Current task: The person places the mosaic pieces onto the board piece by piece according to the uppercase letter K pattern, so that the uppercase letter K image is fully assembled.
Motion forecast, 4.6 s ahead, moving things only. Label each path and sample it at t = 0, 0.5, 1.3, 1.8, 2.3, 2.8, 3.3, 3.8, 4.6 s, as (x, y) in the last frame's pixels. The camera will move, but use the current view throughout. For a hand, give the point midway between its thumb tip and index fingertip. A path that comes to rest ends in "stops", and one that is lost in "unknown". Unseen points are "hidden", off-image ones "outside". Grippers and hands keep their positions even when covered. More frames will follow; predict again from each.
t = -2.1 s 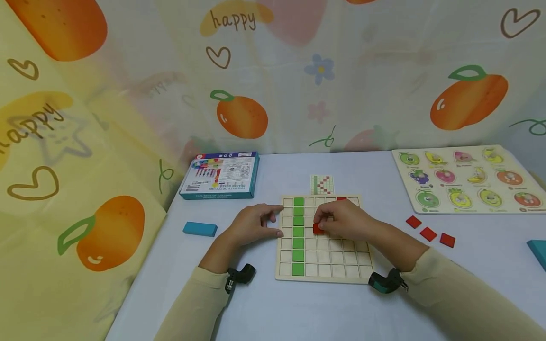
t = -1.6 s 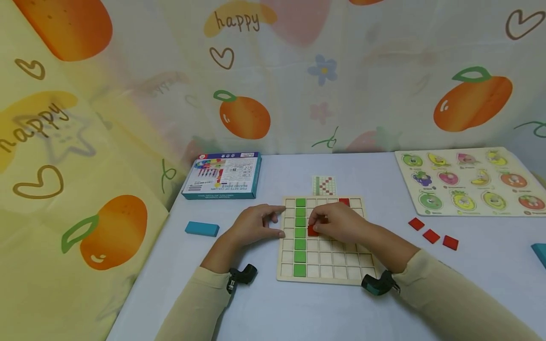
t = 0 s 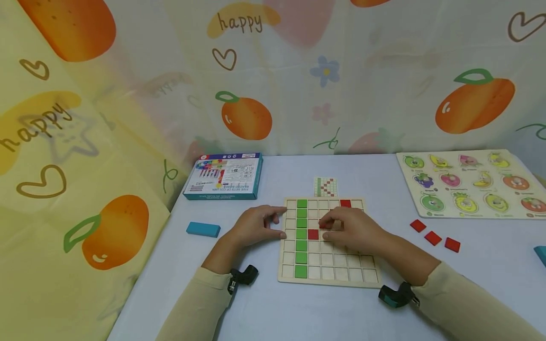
red square mosaic tile: (452, 244) (452, 244) (452, 244) (452, 244) (453, 245) (448, 245) (414, 240) (383, 238) (334, 244)
right hand: (316, 230) (352, 235) (417, 242) (443, 240) (444, 243) (441, 239) (408, 236) (376, 233) (327, 238)

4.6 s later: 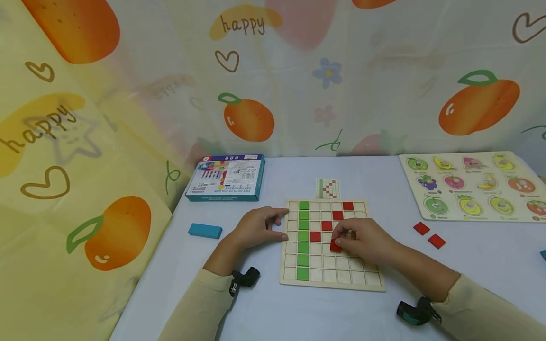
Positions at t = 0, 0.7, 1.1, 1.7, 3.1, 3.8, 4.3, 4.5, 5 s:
red square mosaic tile: (437, 241) (437, 241) (437, 241) (437, 241) (436, 240) (437, 242) (428, 243) (417, 244) (389, 244)
right hand: (329, 240) (320, 247) (320, 249) (341, 243) (429, 238) (428, 240) (420, 238) (411, 238) (383, 240)

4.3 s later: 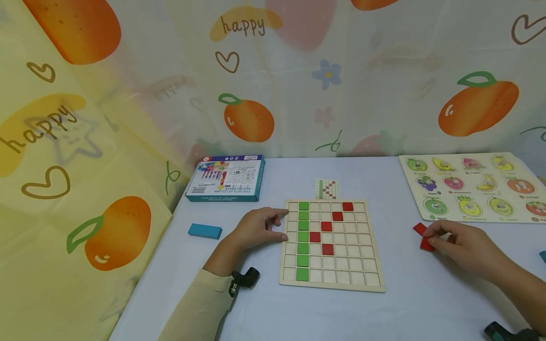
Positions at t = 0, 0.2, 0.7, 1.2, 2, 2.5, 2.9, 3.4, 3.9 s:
red square mosaic tile: (427, 243) (417, 244) (389, 245) (359, 253) (342, 263) stops
right hand: (420, 238) (410, 239) (382, 240) (351, 247) (334, 260) (334, 260) (349, 256) (385, 237) (411, 226)

